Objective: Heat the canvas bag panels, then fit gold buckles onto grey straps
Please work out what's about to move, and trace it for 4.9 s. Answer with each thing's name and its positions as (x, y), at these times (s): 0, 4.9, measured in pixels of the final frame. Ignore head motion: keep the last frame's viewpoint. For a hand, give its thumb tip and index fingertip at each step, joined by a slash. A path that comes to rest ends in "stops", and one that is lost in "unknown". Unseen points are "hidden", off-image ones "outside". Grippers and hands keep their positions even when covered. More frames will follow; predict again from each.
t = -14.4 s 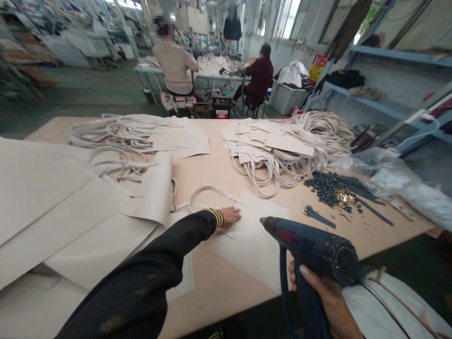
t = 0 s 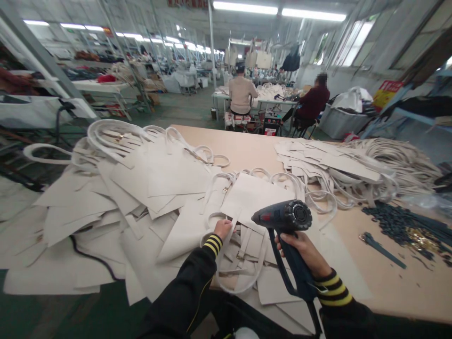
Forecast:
dark blue heat gun: (285, 220) (390, 305)
left hand: (232, 225)/(233, 226) (244, 223)/(243, 225)
right hand: (281, 233)/(276, 239) (371, 311)/(363, 309)

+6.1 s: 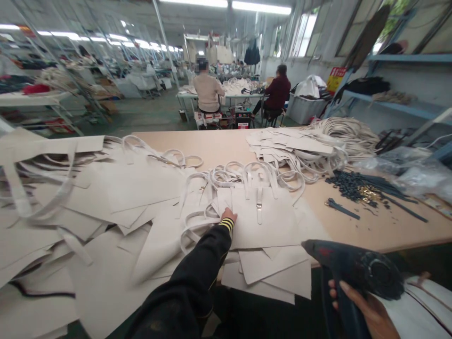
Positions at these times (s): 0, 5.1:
dark blue heat gun: (353, 269) (270, 165)
left hand: (236, 213)/(233, 212) (196, 187)/(196, 184)
right hand: (334, 276)/(328, 273) (265, 172)/(263, 177)

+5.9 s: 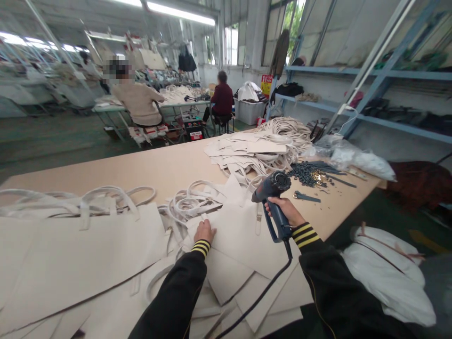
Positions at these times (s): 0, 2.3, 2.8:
dark blue heat gun: (272, 190) (228, 213) (263, 196)
cream bag panel with handle: (242, 237) (217, 261) (231, 248)
right hand: (269, 199)/(268, 205) (226, 226)/(227, 233) (257, 205)/(257, 210)

